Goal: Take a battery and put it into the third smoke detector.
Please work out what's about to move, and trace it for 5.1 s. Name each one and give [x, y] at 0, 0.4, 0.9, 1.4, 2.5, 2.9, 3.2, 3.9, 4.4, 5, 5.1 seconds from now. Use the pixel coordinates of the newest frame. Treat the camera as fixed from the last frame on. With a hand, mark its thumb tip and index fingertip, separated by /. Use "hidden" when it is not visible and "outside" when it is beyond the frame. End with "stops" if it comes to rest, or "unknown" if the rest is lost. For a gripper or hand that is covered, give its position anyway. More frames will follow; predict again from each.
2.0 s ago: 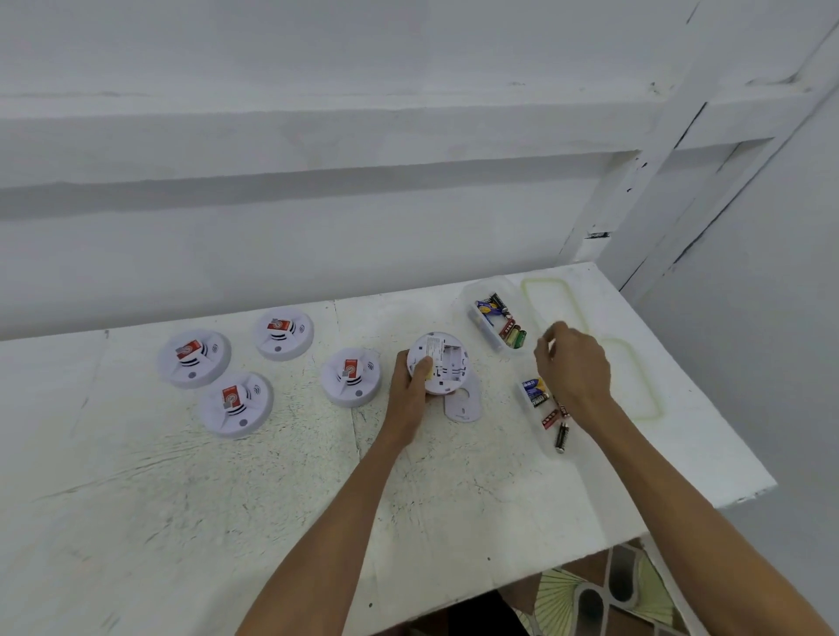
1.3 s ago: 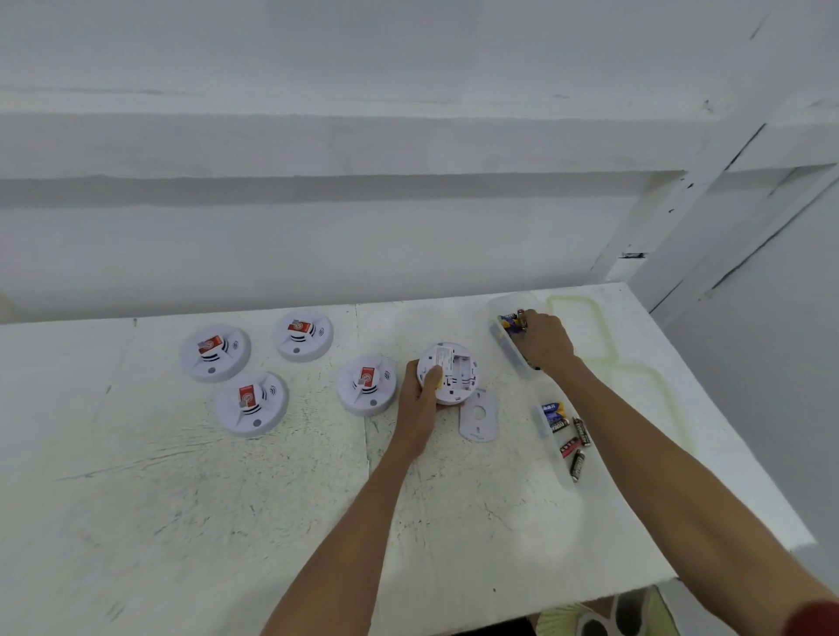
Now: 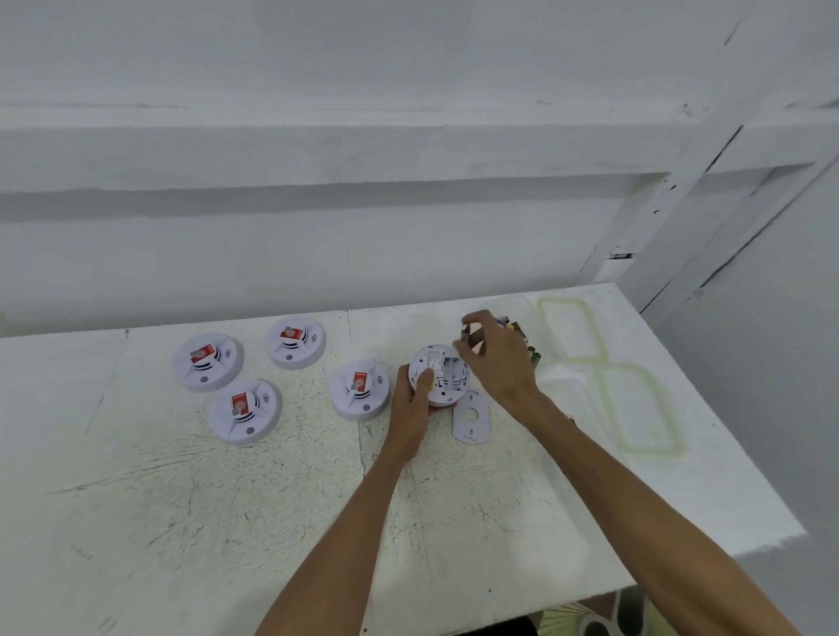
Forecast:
black AA battery: [467, 333] [456, 360] [452, 365] stops
black and gold AA battery: hidden hidden hidden hidden [522, 336] [487, 329] [446, 362] [450, 359] [442, 368] stops
right hand: [459, 340]/[466, 325] [443, 365]/[449, 358] [457, 385]/[456, 373] [526, 338]/[523, 333] [520, 357]/[519, 317] [484, 349]/[480, 310] [444, 375]/[442, 355] [440, 363]/[449, 357] [437, 389]/[443, 357] [432, 381]/[441, 355] [431, 374]/[437, 353]

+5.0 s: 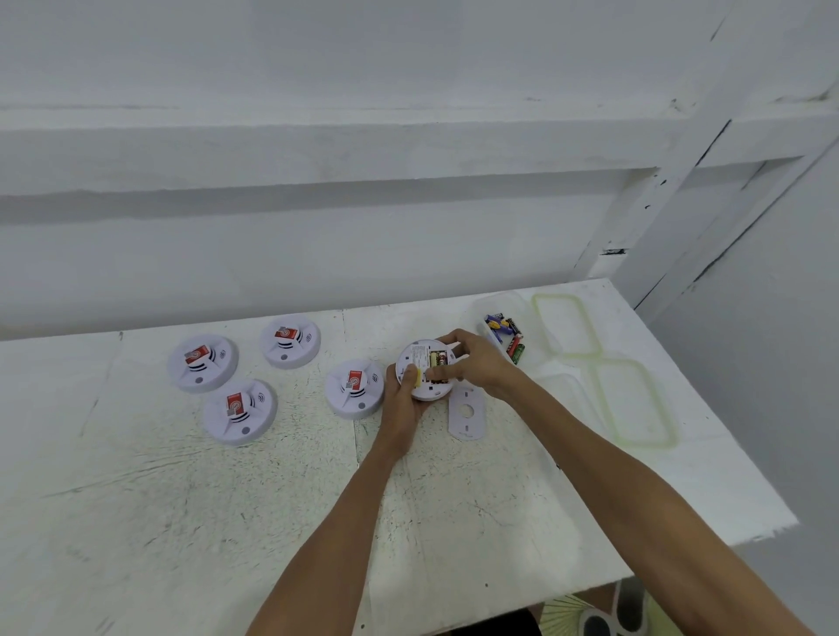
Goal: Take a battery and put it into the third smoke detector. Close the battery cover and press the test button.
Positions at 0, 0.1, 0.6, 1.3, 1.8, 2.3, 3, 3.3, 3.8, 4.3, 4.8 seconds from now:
round white smoke detector: [426, 370] [425, 369] [421, 369] [424, 372] [431, 373] [428, 373] [434, 374] [431, 376] [434, 376] [439, 374] [446, 374]
white oval battery cover: [467, 412] [467, 412] [467, 412] [467, 412] [467, 411] [470, 400] [437, 365] [435, 373] [440, 375] [440, 371] [447, 372]
left hand: [411, 368]/[416, 355] [410, 368]/[413, 356] [409, 367]/[411, 358] [437, 376]/[419, 362] [416, 372]/[422, 366] [406, 372]/[418, 365] [409, 362]/[423, 354] [408, 360]/[428, 360] [420, 370]/[427, 356] [426, 369]/[424, 353] [433, 370]/[429, 348]
right hand: [427, 378]/[435, 352] [425, 371]/[431, 350] [429, 347]/[430, 343] [460, 394]/[475, 377] [439, 411]/[481, 403] [442, 392]/[483, 403] [435, 383]/[445, 349] [434, 387]/[435, 360] [435, 393]/[441, 349] [470, 361]/[446, 374] [462, 366]/[445, 375]

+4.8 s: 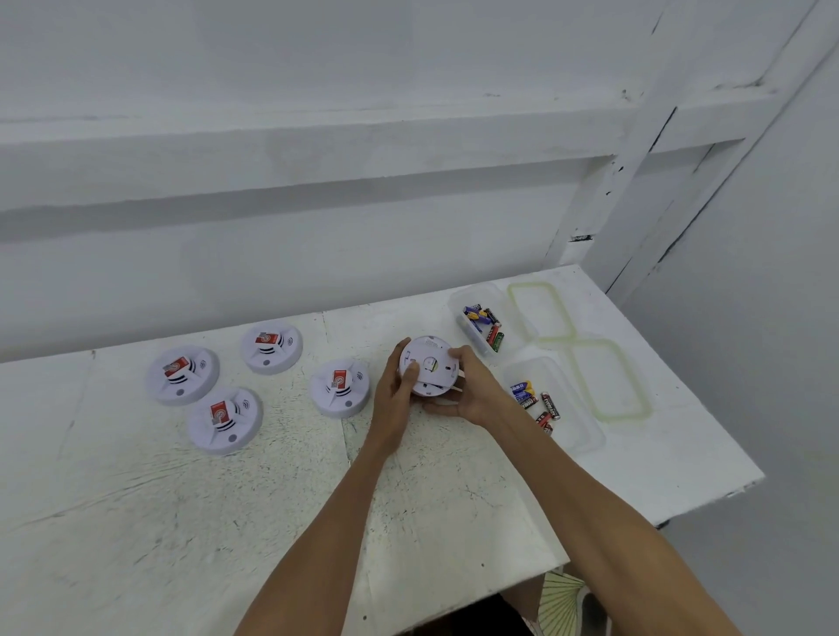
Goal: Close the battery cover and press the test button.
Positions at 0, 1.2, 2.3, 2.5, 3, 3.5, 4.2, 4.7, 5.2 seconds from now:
round white smoke detector: [429, 366] [426, 363] [418, 362] [419, 361] [421, 364] [443, 346] [434, 361] [434, 365] [433, 370]
left hand: [416, 363]/[411, 341] [416, 376]/[409, 346] [425, 384]/[403, 347] [420, 384]/[405, 346] [423, 387]/[407, 346] [414, 388]/[417, 356] [419, 377]/[418, 355] [433, 378]/[415, 352] [442, 389]/[413, 349]
right hand: [444, 357]/[429, 367] [436, 345]/[445, 344] [408, 374]/[427, 344] [410, 373]/[425, 348] [406, 366]/[427, 337] [430, 343]/[447, 329] [443, 338]/[445, 340] [453, 362]/[455, 346] [452, 366]/[449, 352]

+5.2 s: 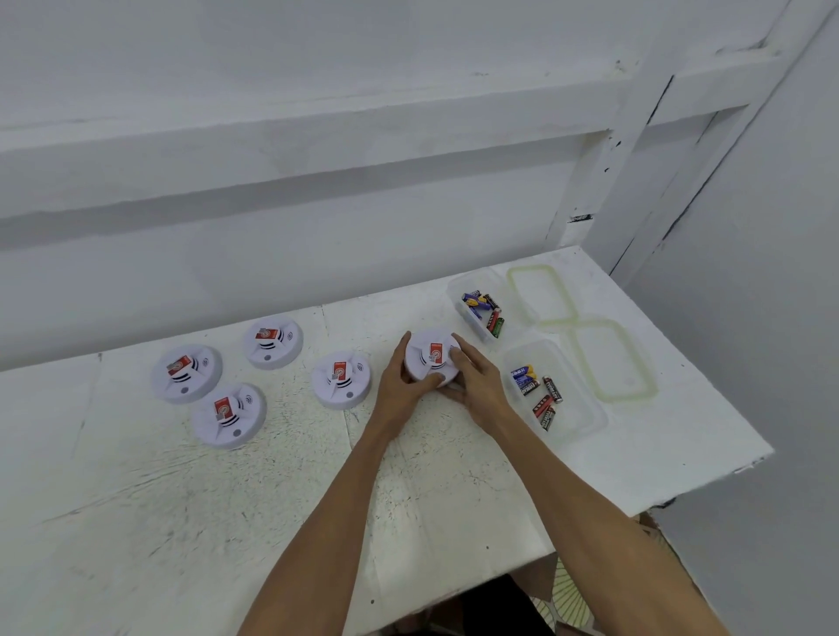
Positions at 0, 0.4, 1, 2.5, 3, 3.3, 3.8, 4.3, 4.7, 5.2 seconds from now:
left hand: [442, 376]/[412, 338] [442, 377]/[412, 336] [451, 373]/[418, 340] [413, 358]/[417, 341] [412, 359]/[415, 343] [412, 360]/[414, 345] [412, 359]/[419, 342] stops

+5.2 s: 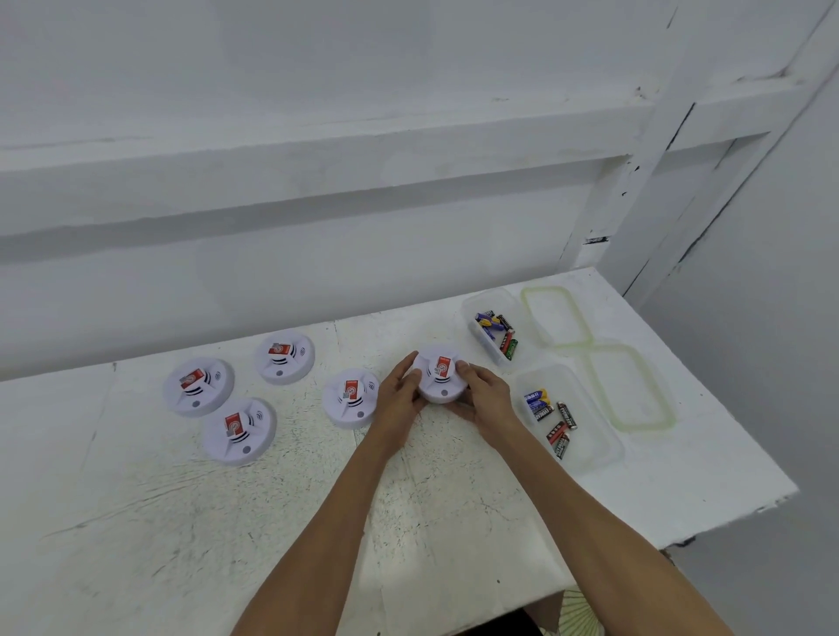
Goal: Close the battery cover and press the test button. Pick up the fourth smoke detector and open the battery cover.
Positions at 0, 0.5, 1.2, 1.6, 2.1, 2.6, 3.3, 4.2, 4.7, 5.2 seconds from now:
round white smoke detector: [440, 374] [368, 332] [354, 336] stops
round white smoke detector: [239, 430] [239, 430] [239, 430] [239, 430] [229, 436] [239, 416] [395, 347] [424, 351] [425, 354] [419, 357]
left hand: [420, 374]/[422, 358] [347, 329]/[335, 318] [328, 355]/[340, 340] [264, 360]/[276, 341] [224, 422]/[219, 406] [223, 419]/[234, 402] [382, 358]/[380, 336] [417, 346]/[426, 343] [423, 351]/[422, 341] [407, 348]/[417, 346]
right hand: [458, 364]/[452, 369] [383, 327]/[384, 330] [367, 326]/[373, 321] [292, 349]/[289, 344] [253, 471]/[252, 387] [257, 445]/[262, 365] [411, 325]/[404, 336] [433, 350]/[449, 340] [424, 346]/[431, 360] [417, 354]/[437, 348]

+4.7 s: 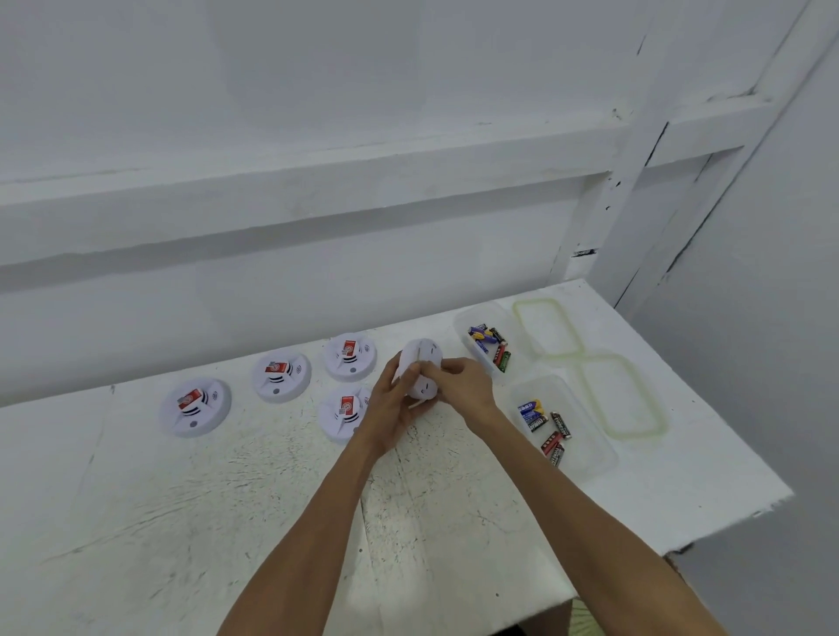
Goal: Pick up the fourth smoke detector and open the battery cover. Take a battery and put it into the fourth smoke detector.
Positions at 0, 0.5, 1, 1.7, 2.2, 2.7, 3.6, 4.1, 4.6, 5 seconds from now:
round white smoke detector: [418, 368] [413, 371] [417, 374] [403, 364] [404, 365] [424, 380] [434, 379] [430, 379] [420, 373] [421, 381]
white oval battery cover: [425, 367] [419, 370] [433, 377] [448, 391] [452, 393] [454, 414] [454, 414] [454, 414] [454, 414] hidden
blue and yellow battery: hidden hidden [415, 382] [402, 375] [402, 375] [416, 388] [425, 370] [424, 366] [430, 362] [438, 377]
left hand: [416, 366]/[416, 356] [401, 363]/[412, 360] [403, 361]/[419, 365] [375, 351]/[402, 353] [379, 353]/[406, 354] [398, 358]/[433, 371] [431, 388]/[422, 368] [428, 381]/[423, 362] [417, 370]/[411, 362] [421, 376]/[415, 367]
right hand: [418, 361]/[425, 374] [411, 369]/[431, 362] [422, 388]/[440, 371] [442, 397]/[462, 389] [456, 389]/[464, 381] [438, 362]/[439, 349] [449, 376]/[455, 355] [439, 372]/[441, 354] [436, 380]/[453, 357] [434, 394]/[437, 361]

